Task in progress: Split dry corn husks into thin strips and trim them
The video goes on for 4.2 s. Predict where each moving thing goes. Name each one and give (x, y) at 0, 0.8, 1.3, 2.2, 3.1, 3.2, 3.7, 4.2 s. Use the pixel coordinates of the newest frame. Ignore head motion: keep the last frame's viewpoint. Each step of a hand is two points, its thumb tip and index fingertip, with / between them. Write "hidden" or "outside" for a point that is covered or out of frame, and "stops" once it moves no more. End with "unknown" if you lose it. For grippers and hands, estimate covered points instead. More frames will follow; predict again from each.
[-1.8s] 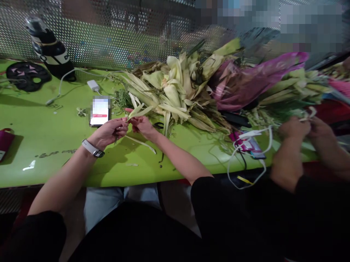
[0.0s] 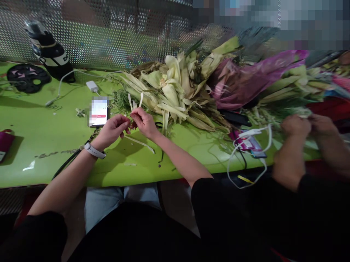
left hand: (131, 124)/(130, 124) (125, 120)/(124, 121) (123, 120)/(123, 118) (124, 119)/(122, 120) (127, 119)/(127, 121) (128, 119)/(127, 121) (130, 123)/(131, 121) (130, 125)/(127, 118)
right hand: (130, 114)/(131, 117) (130, 117)/(128, 109) (127, 120)/(122, 116) (128, 120)/(128, 122) (128, 116)/(129, 118) (128, 116)/(129, 119) (131, 113)/(132, 116) (130, 114)/(131, 116)

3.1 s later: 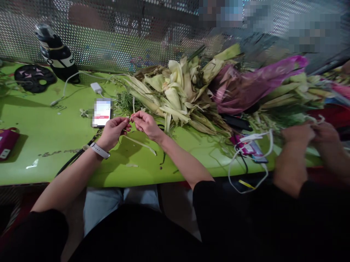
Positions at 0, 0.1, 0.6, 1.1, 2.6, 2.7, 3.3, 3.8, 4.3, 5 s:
pale green split corn husk strip: (131, 119) (131, 119) (134, 118) (133, 119) (132, 120) (131, 121) (134, 117) (136, 112) (104, 87) (96, 92)
left hand: (131, 120)/(131, 122) (131, 120)/(130, 122) (134, 124)/(134, 122) (133, 126)/(131, 119) (131, 126)/(127, 116) (130, 127)/(125, 114) (130, 125)/(128, 127) (126, 120)/(125, 122) (99, 99)/(98, 99) (89, 95)/(88, 95)
right hand: (132, 117)/(133, 120) (132, 118)/(133, 120) (135, 115)/(135, 118) (134, 115)/(135, 118) (132, 119)/(135, 122) (133, 120)/(135, 122) (137, 117)/(138, 120) (152, 111)/(149, 111) (158, 116)/(154, 114) (142, 99)/(142, 99)

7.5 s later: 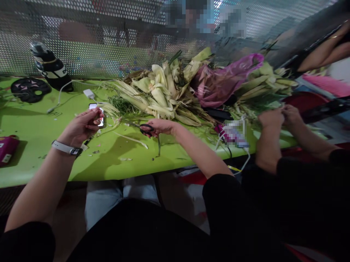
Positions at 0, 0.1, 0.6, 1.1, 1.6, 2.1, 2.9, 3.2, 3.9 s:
pale green split corn husk strip: (110, 110) (111, 110) (109, 111) (109, 111) (110, 112) (117, 114) (127, 117) (132, 127) (126, 118)
black-handled scissors: (141, 127) (138, 129) (129, 125) (131, 126) (133, 128) (138, 129) (141, 128) stops
left hand: (100, 112)/(100, 112) (100, 113)/(101, 112) (103, 115)/(102, 114) (101, 115)/(101, 113) (100, 113)/(100, 113) (113, 116)/(112, 116) (125, 121)/(126, 124) (131, 130)/(129, 135) (120, 118)/(123, 118)
right hand: (139, 129)/(146, 134) (135, 126)/(143, 134) (127, 122)/(134, 130) (128, 123)/(137, 131) (130, 131)/(139, 133) (133, 129)/(132, 124) (137, 103)/(140, 108) (116, 107)/(120, 109) (129, 126)/(126, 124)

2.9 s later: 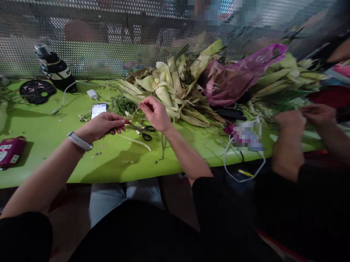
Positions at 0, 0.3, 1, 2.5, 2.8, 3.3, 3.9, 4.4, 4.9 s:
pale green split corn husk strip: (129, 119) (134, 130) (128, 119) (130, 123) (130, 122) (131, 126) (129, 133) (128, 130) (138, 126)
left hand: (127, 123)/(128, 126) (133, 133)/(130, 137) (122, 120)/(124, 120) (123, 127)/(122, 128) (126, 127)/(124, 132) (125, 131)/(124, 137) (132, 140)/(132, 142) (122, 131)/(123, 135) (128, 132)/(126, 136)
right hand: (138, 104)/(142, 109) (117, 109)/(122, 111) (131, 127)/(128, 126) (127, 140)/(130, 139) (130, 140)/(132, 141) (126, 142)/(129, 143) (122, 125)/(128, 127) (134, 126)/(130, 126) (123, 137)/(121, 131)

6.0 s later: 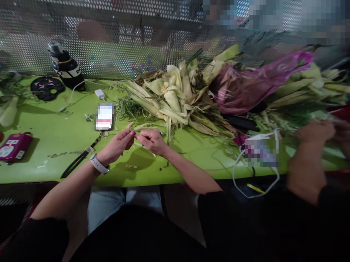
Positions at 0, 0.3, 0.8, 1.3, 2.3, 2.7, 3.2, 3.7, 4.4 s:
pale green split corn husk strip: (139, 130) (139, 131) (137, 129) (131, 129) (137, 123) (140, 127) (136, 127) (136, 127) (134, 135)
left hand: (137, 131)/(133, 140) (138, 127)/(134, 135) (134, 134)/(135, 137) (137, 141)/(137, 145) (129, 127)/(129, 136) (132, 128)/(131, 137) (133, 128)/(129, 136) (132, 129)/(131, 134) (129, 133)/(138, 135)
right hand: (136, 137)/(147, 143) (138, 136)/(149, 142) (138, 133)/(146, 140) (126, 128)/(135, 132) (132, 136)/(127, 128) (130, 139)/(129, 140) (133, 136)/(138, 142) (133, 133)/(137, 138) (143, 128)/(139, 128)

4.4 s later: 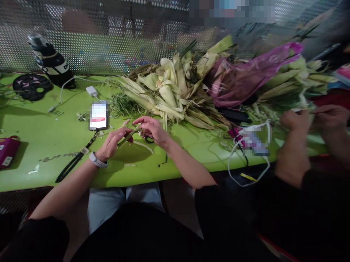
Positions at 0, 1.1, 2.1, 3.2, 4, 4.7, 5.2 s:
left hand: (125, 132)/(134, 133) (126, 129)/(134, 130) (112, 124)/(110, 124) (136, 138)/(134, 137) (134, 137)/(131, 137) (131, 139)/(130, 134) (130, 140)/(128, 136)
right hand: (139, 126)/(135, 126) (134, 124)/(138, 127) (132, 140)/(135, 140) (140, 131)/(135, 126) (133, 141)/(142, 143) (138, 144)/(133, 135) (137, 144)/(135, 140)

